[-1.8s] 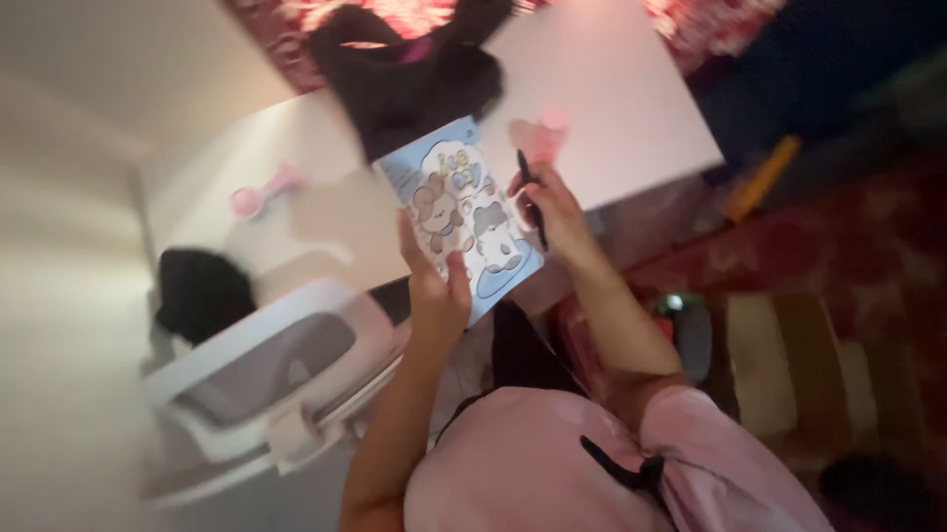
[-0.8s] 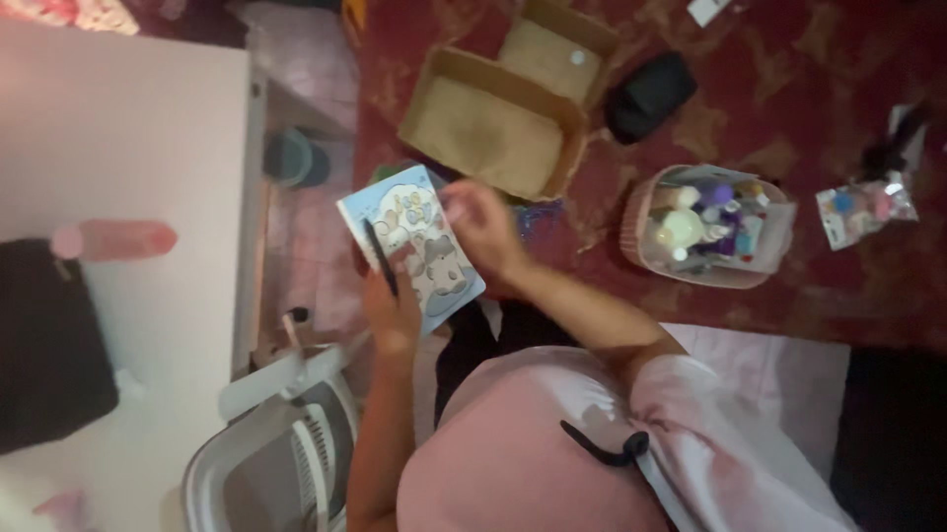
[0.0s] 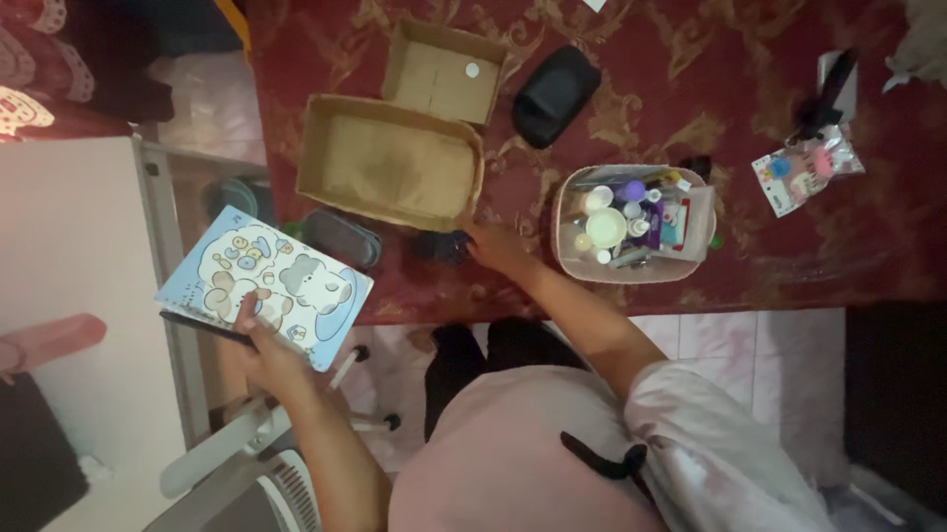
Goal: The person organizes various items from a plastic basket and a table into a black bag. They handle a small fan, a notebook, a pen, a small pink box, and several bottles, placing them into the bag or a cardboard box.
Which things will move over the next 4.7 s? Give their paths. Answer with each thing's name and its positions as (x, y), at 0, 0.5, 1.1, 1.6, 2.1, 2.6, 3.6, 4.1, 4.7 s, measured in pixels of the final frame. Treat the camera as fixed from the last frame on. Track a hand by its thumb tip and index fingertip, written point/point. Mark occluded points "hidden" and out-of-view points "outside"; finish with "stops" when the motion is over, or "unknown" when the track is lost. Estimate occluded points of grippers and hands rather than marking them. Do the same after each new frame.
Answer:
blue cartoon notebook: (266, 287) (234, 320) outside outside outside outside outside hidden hidden
black pen: (207, 327) (183, 371) outside outside hidden hidden hidden hidden hidden
black handbag: (36, 455) (36, 455) (36, 455) (36, 455) (36, 455) (2, 418) (65, 388) (31, 410) (44, 400)
left hand: (246, 318)/(251, 296) (218, 352)/(223, 329) outside outside outside outside outside outside outside
right hand: (470, 243)/(459, 217) (477, 220)/(475, 199) (218, 350)/(198, 331) outside outside outside outside outside outside

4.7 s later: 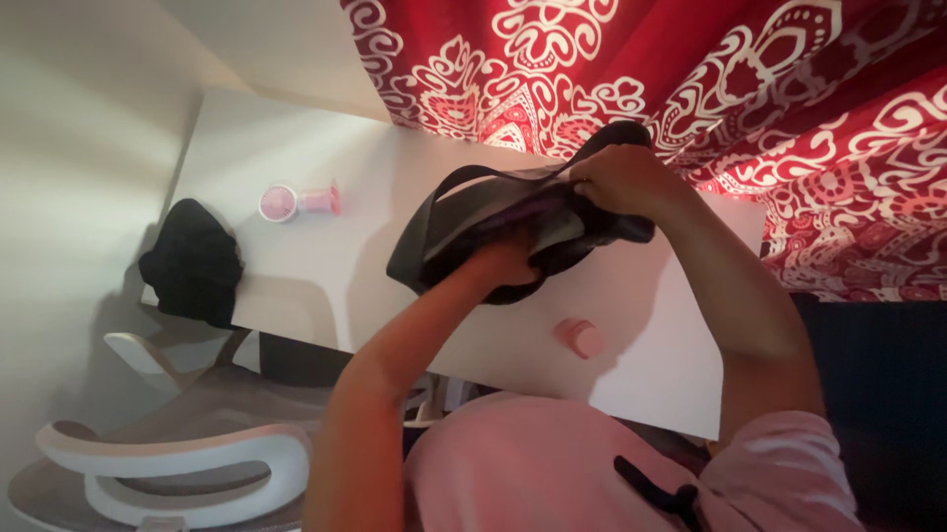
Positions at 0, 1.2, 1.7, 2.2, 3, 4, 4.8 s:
left hand: (540, 269)/(539, 221) (554, 217)/(559, 185) (562, 222)/(567, 203) (557, 229)/(576, 214) (572, 214)/(576, 198) (573, 216)/(571, 208) (559, 201)/(549, 208)
right hand: (580, 189)/(571, 184) (571, 185)/(570, 181) (572, 192)/(568, 186) (580, 193)/(565, 181) (593, 215)/(594, 209) (594, 219)/(599, 205) (588, 204)/(594, 194)

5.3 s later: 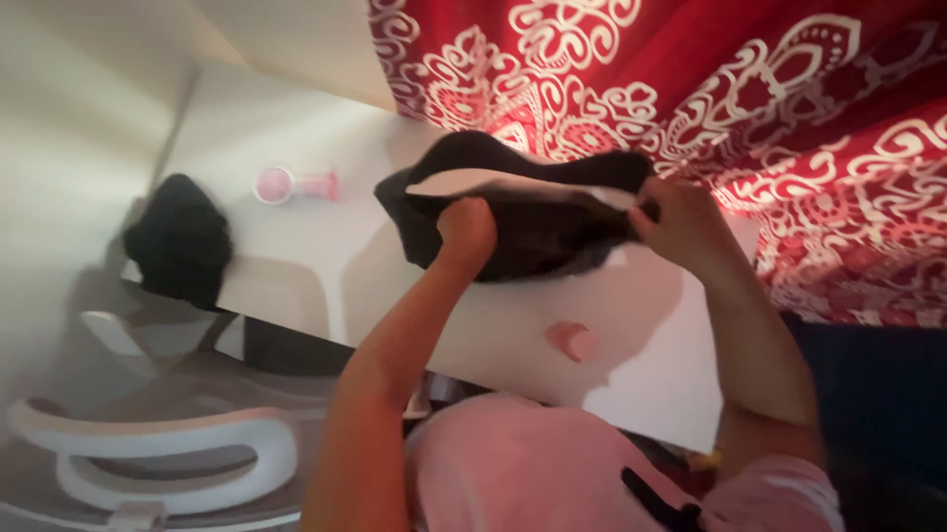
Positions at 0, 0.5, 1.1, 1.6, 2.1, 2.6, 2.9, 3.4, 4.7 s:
black handbag: (525, 222) (514, 218) (532, 215) (509, 139) (246, 126) (190, 91) (205, 120) (202, 137) (233, 157)
pink handheld fan: (289, 185) (289, 185) (289, 185) (289, 185) (289, 185) (289, 185) (289, 185) (289, 185) outside
black cloth: (179, 241) (179, 241) (179, 241) (179, 241) (179, 241) (179, 241) (179, 241) (179, 241) (186, 278)
left hand: (483, 215)/(483, 219) (420, 168)/(421, 168) (485, 162)/(486, 157) (373, 128)/(372, 127) (57, 116)/(50, 122) (94, 153)/(92, 154) (115, 174)/(117, 178) (111, 177)/(89, 151) outside
right hand: (634, 210)/(643, 206) (618, 224)/(628, 216) (553, 239)/(568, 191) (546, 165)/(565, 160) (257, 20)/(265, 21) outside (171, 46)/(158, 35) (169, 70)/(129, 46) (184, 299)/(172, 270)

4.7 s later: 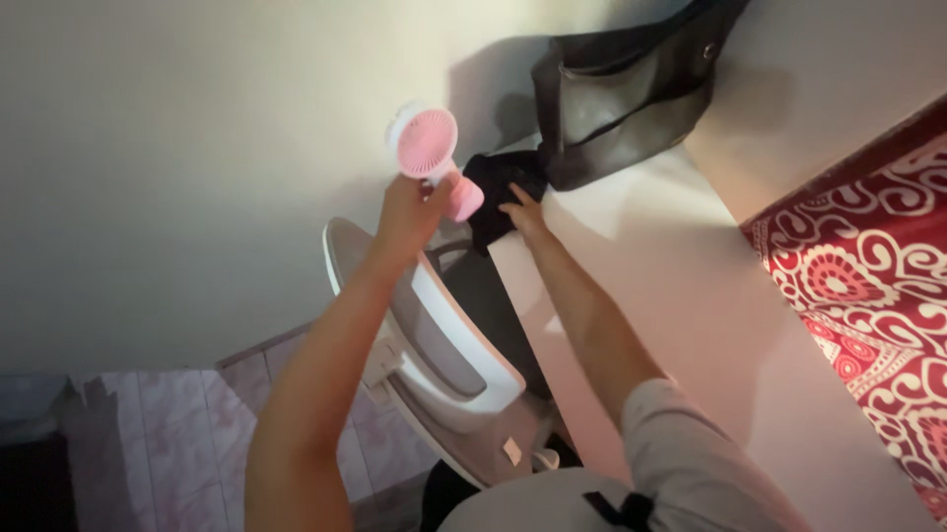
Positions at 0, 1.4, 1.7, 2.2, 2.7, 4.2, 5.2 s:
pink handheld fan: (434, 160) (123, 278) (167, 296) (257, 284) (250, 296) (343, 268) (359, 239)
black cloth: (503, 189) (225, 297) (240, 317) (322, 319) (316, 336) (338, 344) (324, 308)
white office chair: (436, 355) (436, 355) (434, 346) (440, 295) (386, 315) (427, 299) (378, 299)
left hand: (452, 176)/(449, 171) (179, 297)/(165, 278) (203, 309)/(189, 293) (281, 307)/(275, 287) (281, 324)/(277, 296) (335, 292)/(339, 287) (337, 267)/(352, 240)
right hand: (499, 203)/(508, 178) (257, 309)/(250, 274) (361, 317)/(343, 279) (360, 249)/(366, 226) (481, 397)/(487, 382) (438, 199)/(437, 202) (368, 394)/(372, 365)

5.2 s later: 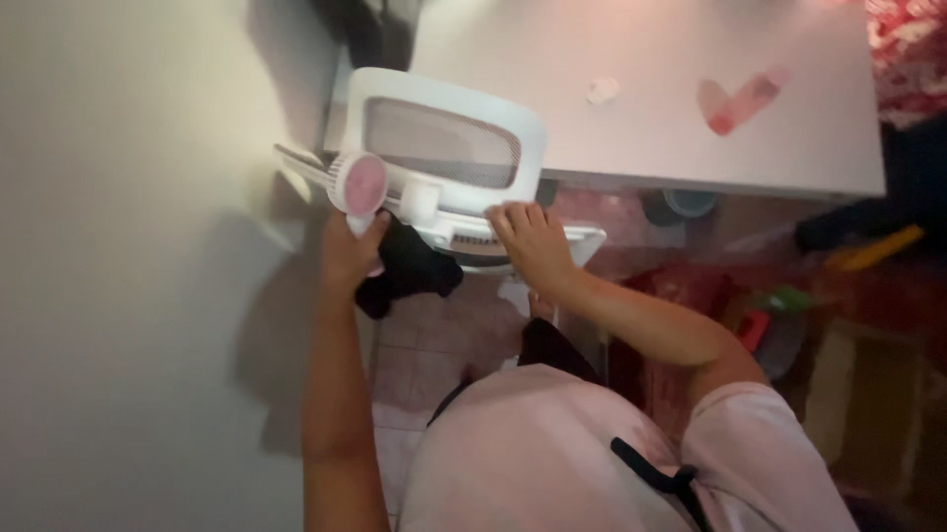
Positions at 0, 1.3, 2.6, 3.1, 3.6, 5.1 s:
pink handheld fan: (361, 204) (363, 178) (605, 111) (665, 203) (660, 253) hidden
black cloth: (408, 267) (422, 241) (678, 167) (697, 266) (677, 294) (624, 250)
white office chair: (441, 185) (444, 168) (554, 224) stops
crumpled white tissue: (602, 92) (602, 92) (661, 153) (725, 291) (713, 277) hidden
left hand: (384, 217)/(364, 197) (390, 195)/(367, 187) (643, 137)/(625, 96) (687, 228)/(691, 206) (674, 268)/(668, 264) (613, 242)/(614, 232)
right hand: (515, 250)/(497, 217) (514, 207)/(510, 178) (650, 165)/(661, 150) (722, 299)/(730, 295) (705, 284)/(709, 271) (672, 187)/(672, 189)

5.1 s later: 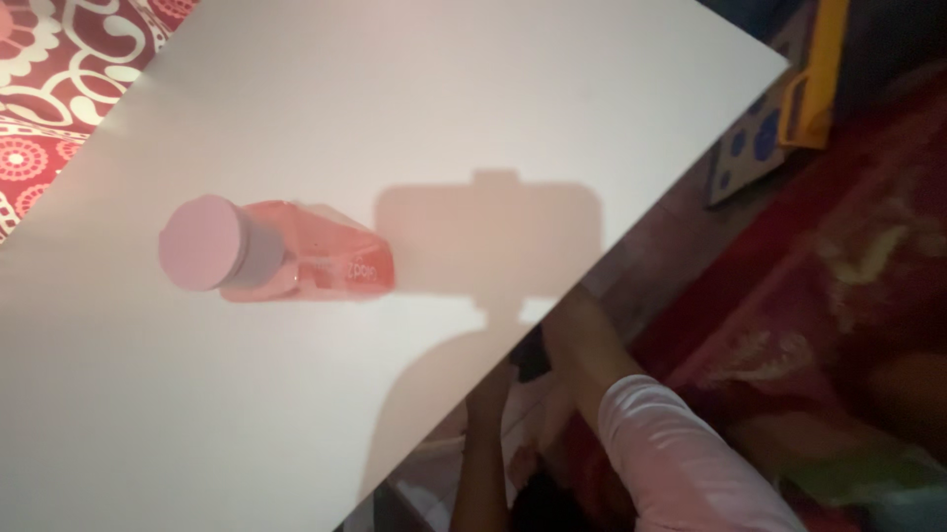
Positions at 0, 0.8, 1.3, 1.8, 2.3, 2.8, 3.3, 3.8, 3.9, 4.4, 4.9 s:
black cloth: (530, 355) outside outside outside outside outside outside outside outside hidden hidden
pink translucent bottle: (281, 248) (281, 248) (487, 372) outside outside outside outside outside stops
left hand: (508, 362)/(497, 347) outside outside outside outside outside unknown
right hand: (499, 229)/(504, 222) (393, 325)/(440, 204) (467, 417)/(527, 329) outside outside outside outside unknown

